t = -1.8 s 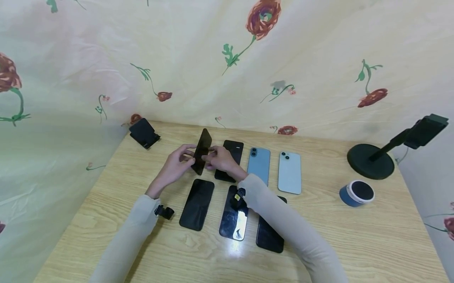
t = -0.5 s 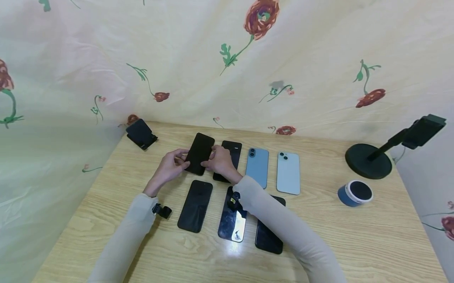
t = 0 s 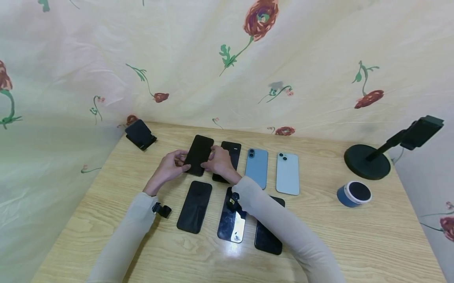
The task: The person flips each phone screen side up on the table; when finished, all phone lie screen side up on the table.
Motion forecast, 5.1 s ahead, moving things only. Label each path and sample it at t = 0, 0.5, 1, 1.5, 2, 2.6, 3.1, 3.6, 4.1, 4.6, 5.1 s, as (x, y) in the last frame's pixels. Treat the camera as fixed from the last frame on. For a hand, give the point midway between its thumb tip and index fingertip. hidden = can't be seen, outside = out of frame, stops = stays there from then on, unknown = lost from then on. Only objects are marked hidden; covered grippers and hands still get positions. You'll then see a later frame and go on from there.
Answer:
left hand: (197, 159) (197, 161) (197, 162) (199, 160) (203, 160) (221, 161) (234, 165) (239, 169) stops
right hand: (214, 156) (214, 156) (213, 156) (217, 154) (228, 151) (239, 148) (244, 146) (246, 145) (245, 146) stops

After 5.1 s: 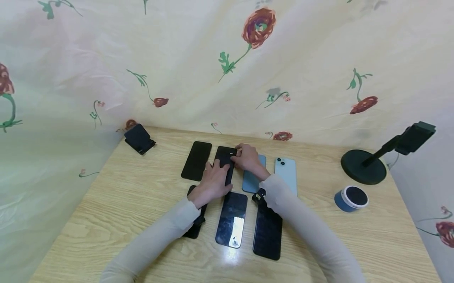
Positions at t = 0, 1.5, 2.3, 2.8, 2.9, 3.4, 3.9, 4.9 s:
left hand: (238, 175) (239, 171) (239, 168) (237, 165) (236, 165) (233, 161) (228, 160) (223, 165)
right hand: (241, 152) (241, 149) (244, 148) (238, 152) (237, 153) (235, 159) (236, 161) (239, 164)

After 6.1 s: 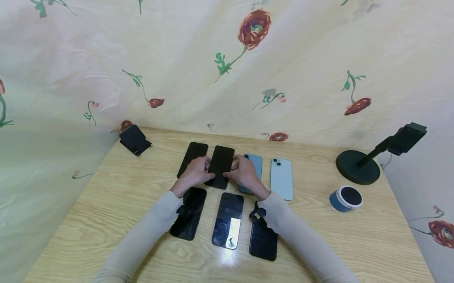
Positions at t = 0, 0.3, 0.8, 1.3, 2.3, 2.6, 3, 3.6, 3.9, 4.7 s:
left hand: (220, 167) (220, 167) (222, 168) (236, 171) (262, 178) (266, 179) stops
right hand: (236, 165) (236, 165) (237, 164) (246, 163) (268, 164) (270, 160) stops

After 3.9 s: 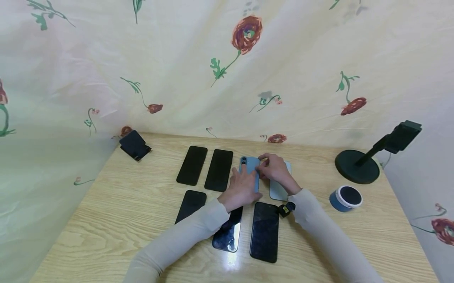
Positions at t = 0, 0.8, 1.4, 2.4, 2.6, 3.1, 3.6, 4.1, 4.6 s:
left hand: (266, 183) (267, 183) (268, 177) (266, 173) (265, 172) (255, 173) (251, 175) stops
right hand: (265, 162) (265, 162) (269, 159) (266, 166) (265, 168) (264, 170) (265, 172) stops

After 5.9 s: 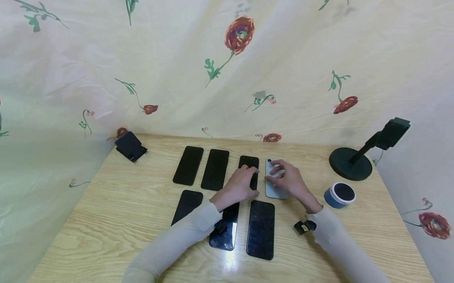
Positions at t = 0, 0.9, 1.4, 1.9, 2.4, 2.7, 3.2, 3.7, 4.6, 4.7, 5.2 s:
left hand: (267, 182) (285, 188) (290, 189) (294, 188) (293, 189) (294, 189) (294, 189) (296, 188) (298, 182) stops
right hand: (276, 170) (289, 164) (292, 160) (291, 161) (291, 162) (291, 164) (291, 163) (293, 163) (296, 159) (297, 160) (293, 165)

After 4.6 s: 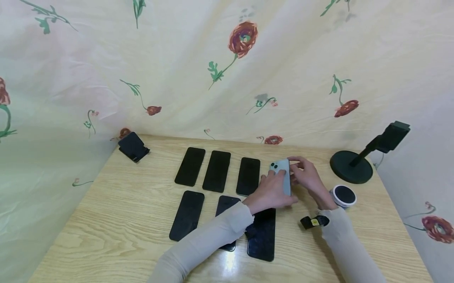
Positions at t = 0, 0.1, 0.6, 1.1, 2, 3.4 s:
left hand: (299, 184) (299, 184) (297, 183) (295, 181) (280, 180) (282, 189)
right hand: (297, 161) (298, 162) (294, 167) (292, 173) (292, 178) (296, 180)

